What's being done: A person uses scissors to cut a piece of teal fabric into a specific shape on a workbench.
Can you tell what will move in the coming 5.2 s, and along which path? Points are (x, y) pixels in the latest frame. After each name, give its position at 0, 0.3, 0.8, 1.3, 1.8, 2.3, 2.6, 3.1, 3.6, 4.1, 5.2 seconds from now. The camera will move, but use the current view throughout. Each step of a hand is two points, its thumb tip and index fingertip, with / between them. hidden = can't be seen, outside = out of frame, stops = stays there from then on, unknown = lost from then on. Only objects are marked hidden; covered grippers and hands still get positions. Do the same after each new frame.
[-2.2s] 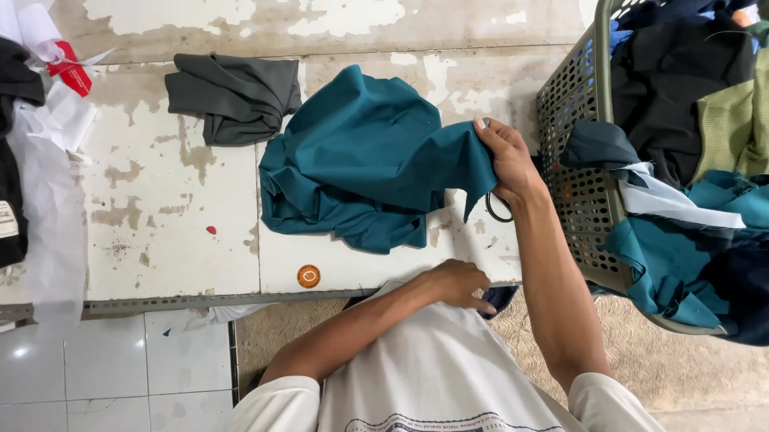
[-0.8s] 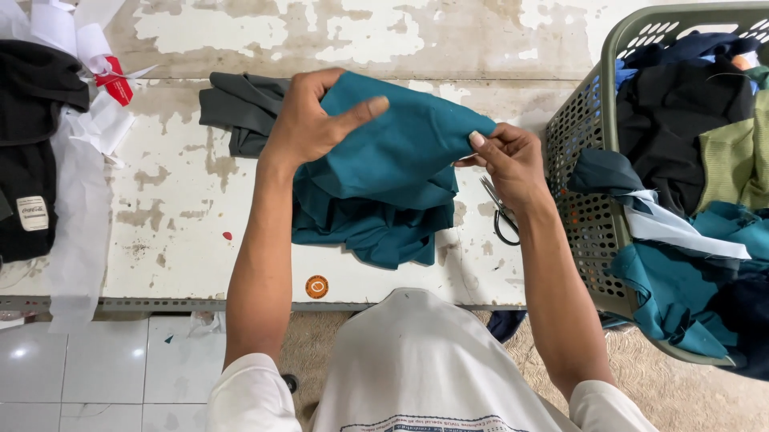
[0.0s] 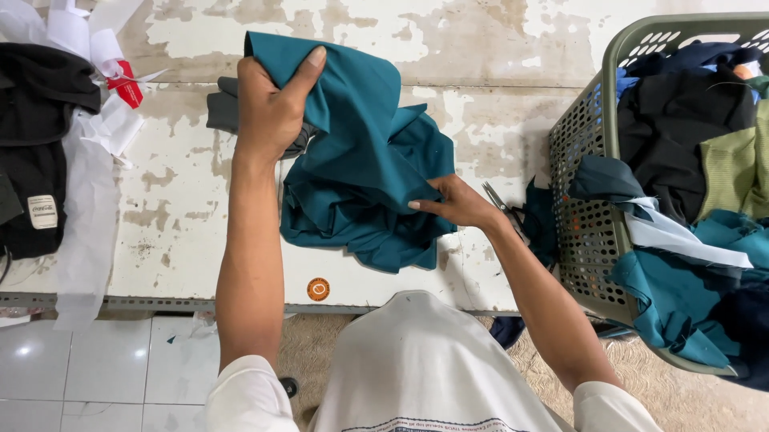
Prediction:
teal fabric piece: (363, 166) (364, 166) (377, 198) (391, 180) (367, 154) (326, 151) (351, 158) (398, 184) (399, 188) (387, 203) (390, 218)
left hand: (320, 52)/(289, 99) (278, 40)/(262, 85) (420, 180)/(420, 151) (406, 98)/(400, 100) (283, 38)/(273, 71) (6, 2)/(32, 7) (179, 64)/(187, 75) (406, 197)/(400, 166) (334, 144)/(331, 154) (333, 143)/(321, 157) (348, 151)/(340, 160)
right hand: (411, 205)/(433, 210) (425, 189)/(461, 194) (426, 178)/(426, 181) (469, 156)/(464, 131) (501, 167)/(487, 140) (505, 146)/(496, 143) (482, 137)/(475, 148) (478, 108)/(471, 116) (505, 120)/(499, 119) (428, 177)/(431, 155) (386, 158)/(380, 157)

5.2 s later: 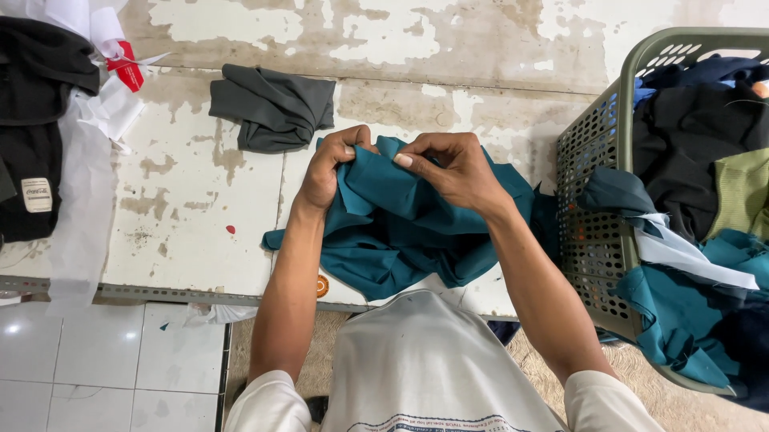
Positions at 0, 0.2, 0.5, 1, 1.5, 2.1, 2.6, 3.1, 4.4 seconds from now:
teal fabric piece: (400, 222) (400, 222) (399, 221) (399, 222) (400, 223) (399, 225) (403, 227) (412, 208) (409, 208)
black scissors: (521, 234) (521, 234) (521, 234) (521, 234) (521, 234) (521, 234) (521, 234) (521, 234) (525, 270)
left hand: (360, 151)/(352, 160) (359, 154)/(351, 160) (360, 155)/(351, 163) (369, 155)/(362, 166) (376, 162)/(370, 174) (383, 186)/(377, 190) (405, 186)/(406, 189) (365, 162)/(368, 169) (390, 199)/(387, 189)
right hand: (399, 161)/(393, 160) (403, 157)/(400, 161) (407, 150)/(406, 157) (400, 166)/(395, 167) (401, 166)/(396, 147) (411, 180)/(406, 183) (418, 168)/(414, 171) (550, 214)/(552, 213) (519, 284)/(525, 293)

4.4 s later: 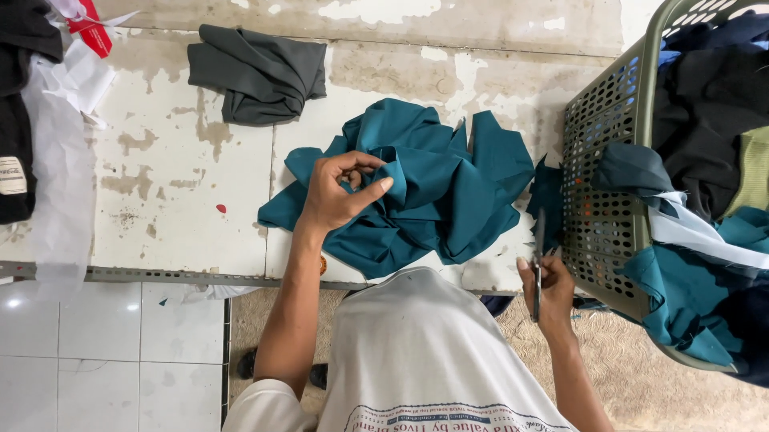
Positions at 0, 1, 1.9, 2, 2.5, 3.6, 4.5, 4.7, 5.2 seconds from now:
black scissors: (537, 262) (473, 250) (466, 180) (468, 178) (485, 186) (483, 264) (470, 256) stops
left hand: (389, 180)/(385, 169) (412, 195)/(416, 205) (400, 202)/(408, 198) (400, 197)/(406, 201) (415, 192)/(408, 205) (425, 192)/(413, 204) (439, 209)/(427, 220) stops
right hand: (521, 263)/(527, 271) (457, 249)/(469, 249) (423, 196)/(450, 184) (424, 196)/(450, 184) (436, 199)/(460, 189) (475, 274)/(488, 263) (458, 260)/(466, 258) stops

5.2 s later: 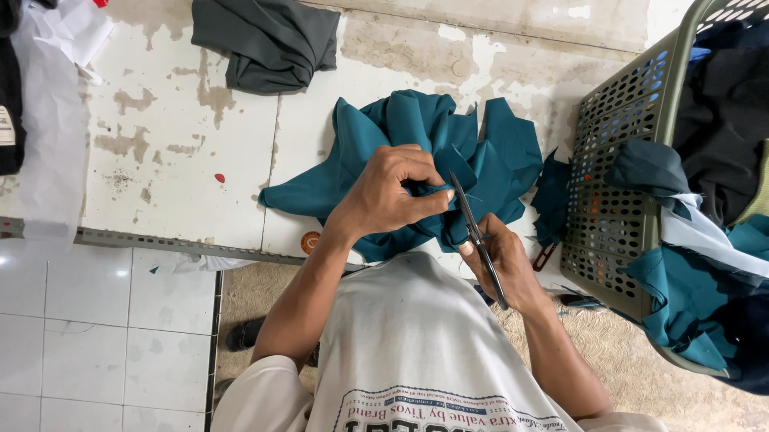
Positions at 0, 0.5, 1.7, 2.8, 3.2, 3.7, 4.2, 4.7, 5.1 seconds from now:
teal fabric piece: (421, 170) (422, 170) (411, 169) (392, 166) (413, 169) (406, 174) stops
black scissors: (477, 240) (477, 239) (491, 258) (468, 123) (501, 136) (493, 145) (506, 143) (508, 137) (485, 148)
left hand: (458, 190)/(437, 203) (457, 188)/(435, 201) (359, 122)/(357, 142) (289, 86)/(298, 104) (433, 173)/(432, 109) (423, 163)/(427, 164) (423, 175)/(401, 181) (420, 177)/(409, 182) (423, 181)/(414, 184)
right hand: (460, 246)/(468, 248) (462, 245)/(468, 247) (473, 258)/(499, 259) (428, 143)/(457, 132) (453, 154)/(482, 147) (452, 164)/(483, 149) (456, 160)/(484, 152) (453, 156)/(483, 148) (440, 175)/(469, 162)

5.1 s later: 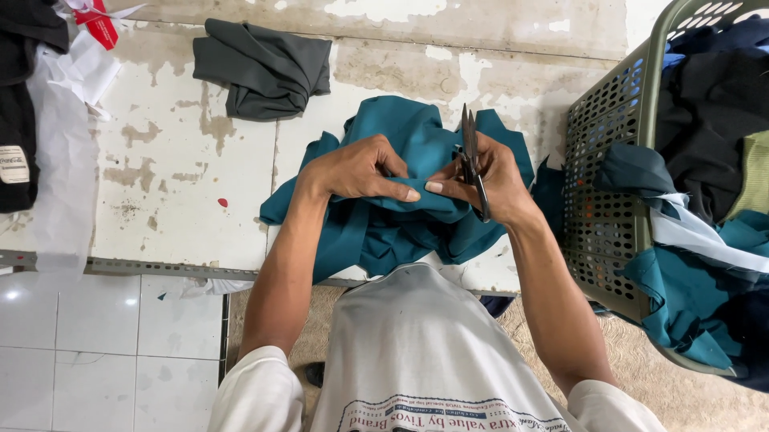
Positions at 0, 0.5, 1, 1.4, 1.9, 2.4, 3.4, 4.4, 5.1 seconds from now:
black scissors: (471, 162) (479, 151) (463, 158) (462, 157) (463, 155) (467, 149) (494, 195) (480, 182) (477, 181)
left hand: (415, 196)/(406, 199) (414, 194)/(406, 199) (414, 195)/(404, 200) (412, 194)/(403, 200) (412, 200)/(404, 203) (419, 205)/(408, 205) (419, 151)/(421, 166) (428, 150)/(429, 164) (430, 153)/(428, 169)
right hand: (430, 190)/(457, 175) (432, 175)/(460, 163) (421, 180)/(450, 167) (420, 178)/(448, 166) (424, 179)/(449, 167) (423, 171)/(452, 159) (484, 213)/(510, 196) (460, 199)/(496, 188) (461, 202)/(498, 190)

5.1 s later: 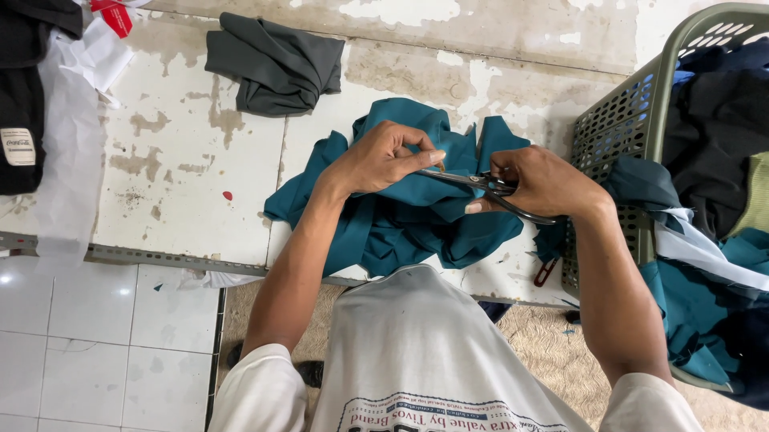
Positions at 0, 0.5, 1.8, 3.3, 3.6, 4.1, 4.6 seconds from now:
teal fabric piece: (399, 194) (398, 194) (392, 188) (407, 199) (404, 190) (409, 197) (415, 206)
black scissors: (485, 185) (483, 184) (475, 142) (501, 173) (530, 171) (505, 166) (519, 140)
left hand: (441, 155)/(438, 171) (442, 150)/(440, 165) (350, 303)/(334, 306) (410, 95)/(402, 121) (369, 63)/(369, 90) (412, 80)/(398, 109) (428, 88)/(408, 118)
right hand: (469, 205)/(506, 195) (474, 213)/(509, 195) (435, 165)/(461, 158) (470, 206)/(507, 182) (494, 198)/(536, 184) (467, 190)/(506, 182) (457, 161)/(497, 162)

